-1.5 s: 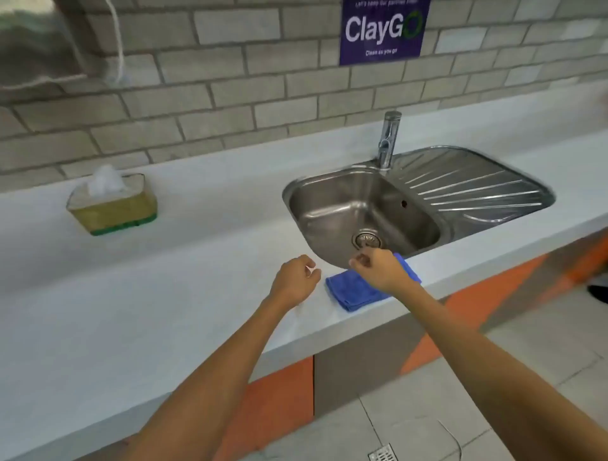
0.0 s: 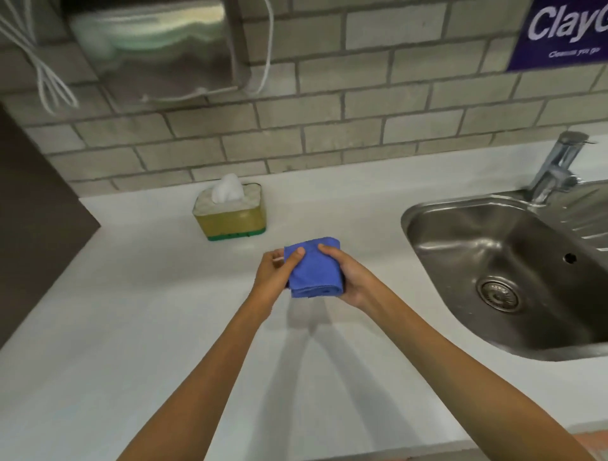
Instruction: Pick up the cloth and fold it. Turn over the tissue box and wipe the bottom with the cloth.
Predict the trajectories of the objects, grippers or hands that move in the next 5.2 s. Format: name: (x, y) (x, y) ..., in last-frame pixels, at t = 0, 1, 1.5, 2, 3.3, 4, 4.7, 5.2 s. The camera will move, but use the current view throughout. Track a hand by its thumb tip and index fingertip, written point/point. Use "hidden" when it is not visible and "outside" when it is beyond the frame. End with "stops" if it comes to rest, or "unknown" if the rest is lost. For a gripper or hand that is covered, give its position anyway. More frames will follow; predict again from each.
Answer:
blue cloth: (314, 268) (181, 216) (185, 217) (172, 234) (181, 228) (186, 234) (210, 214) (207, 229)
yellow-green tissue box: (231, 213) (231, 213) (233, 216) (231, 240) (227, 235) stops
left hand: (303, 247)/(303, 254) (185, 211)/(186, 218) (195, 211)/(194, 216) (181, 223)/(184, 239) (204, 235)/(192, 223) (207, 241)/(197, 222) (231, 229)/(236, 209) (227, 244)/(229, 225)
right hand: (317, 246)/(303, 254) (256, 206)/(268, 203) (256, 209)/(263, 209) (255, 215)/(265, 223) (254, 260)/(252, 210) (255, 258)/(256, 215) stops

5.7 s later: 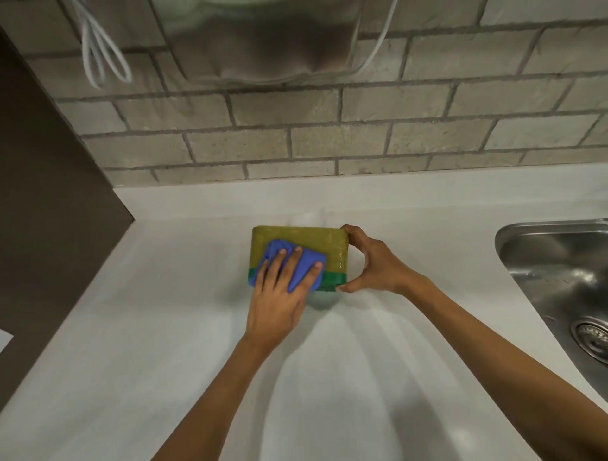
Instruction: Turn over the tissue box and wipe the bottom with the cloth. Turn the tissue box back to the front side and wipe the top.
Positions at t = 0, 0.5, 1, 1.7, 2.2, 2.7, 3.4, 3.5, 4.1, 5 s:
blue cloth: (290, 265) (322, 245) (309, 262) (317, 273) (247, 262) (254, 308) (269, 314) (264, 312) (230, 332) (233, 259)
yellow-green tissue box: (299, 258) (299, 259) (298, 258) (297, 263) (297, 278) (291, 287) (293, 285) (292, 288) (290, 308) (290, 280)
left hand: (298, 289)/(310, 260) (338, 268)/(346, 240) (333, 284)/(333, 255) (320, 307)/(349, 274) (240, 258)/(225, 244) (229, 295)/(227, 287) (270, 294)/(249, 292) (278, 295)/(244, 289) (225, 327)/(212, 313) (239, 265)/(234, 252)
right hand: (338, 290)/(336, 235) (338, 290)/(335, 234) (336, 293)/(337, 237) (339, 297)/(337, 240) (329, 316)/(336, 252) (325, 334)/(320, 296) (347, 267)/(338, 253) (351, 273)/(338, 258) (343, 312)/(335, 295) (353, 253)/(351, 248)

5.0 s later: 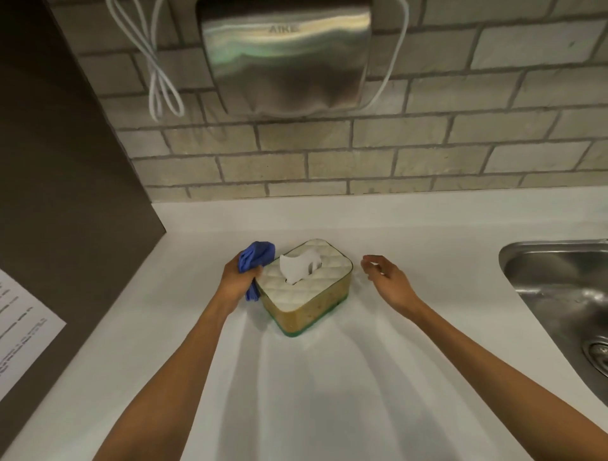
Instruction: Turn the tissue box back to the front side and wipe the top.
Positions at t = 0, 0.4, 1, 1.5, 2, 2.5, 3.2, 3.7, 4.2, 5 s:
blue cloth: (255, 264) (238, 313) (253, 311) (256, 293) (261, 271) (256, 269) (284, 253) (285, 265) (288, 263) (293, 268)
yellow-green tissue box: (305, 285) (304, 285) (309, 300) (311, 296) (313, 281) stops
left hand: (260, 269)/(256, 258) (239, 309)/(227, 300) (253, 297)/(250, 292) (259, 268)/(260, 275) (276, 248)/(268, 260) (258, 252)/(258, 258) (269, 231)/(275, 217) (309, 268)/(292, 242) (305, 268)/(300, 251) (306, 275)/(303, 258)
right hand: (362, 260)/(361, 257) (348, 258)/(339, 258) (352, 325)/(362, 289) (347, 287)/(350, 274) (347, 263)/(355, 268) (340, 314)/(352, 252) (344, 310)/(351, 256) stops

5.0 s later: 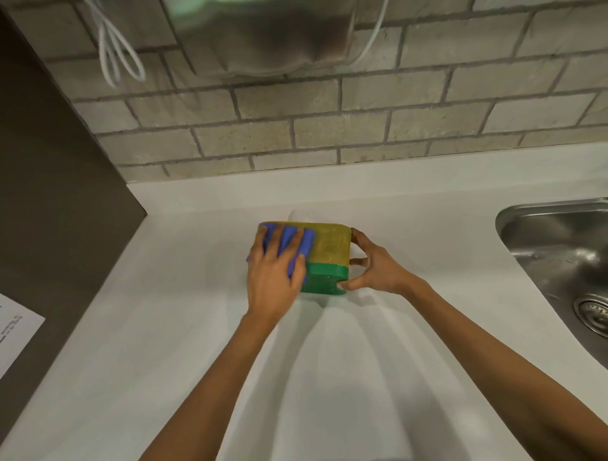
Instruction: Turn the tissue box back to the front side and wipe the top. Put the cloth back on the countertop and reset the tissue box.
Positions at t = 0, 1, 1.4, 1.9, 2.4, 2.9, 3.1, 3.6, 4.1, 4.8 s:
blue cloth: (284, 247) (316, 261) (274, 258) (250, 259) (257, 284) (290, 326) (333, 347) outside outside outside
yellow-green tissue box: (303, 258) (297, 262) (298, 262) (295, 266) (289, 259) stops
left hand: (298, 254)/(294, 235) (331, 278)/(332, 253) (295, 258)/(287, 237) (250, 259)/(232, 243) (241, 273)/(244, 268) (268, 299)/(283, 308) (306, 295)/(345, 313) (522, 382)/(530, 380) outside (344, 324)/(337, 320)
right hand: (336, 285)/(341, 231) (335, 293)/(336, 236) (330, 298)/(334, 240) (323, 305)/(333, 239) (312, 308)/(330, 250) (311, 347)/(315, 280) (343, 344)/(338, 305) outside outside (456, 284)/(450, 282)

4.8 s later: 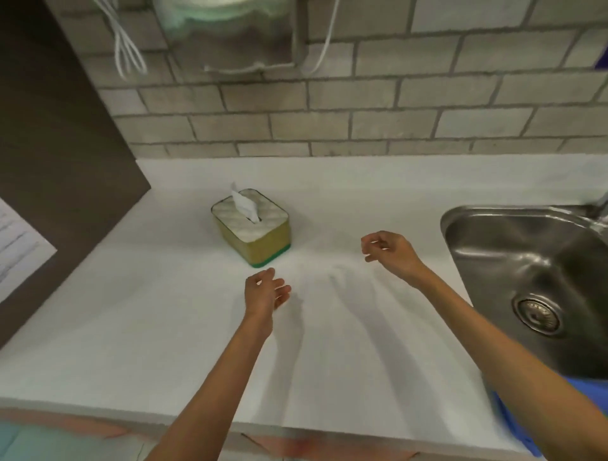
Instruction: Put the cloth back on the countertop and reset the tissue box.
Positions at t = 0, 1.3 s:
yellow-green tissue box: (252, 227) (263, 189)
left hand: (272, 270)/(272, 270) (225, 177)/(232, 183)
right hand: (364, 247)/(361, 245) (288, 171)/(282, 178)

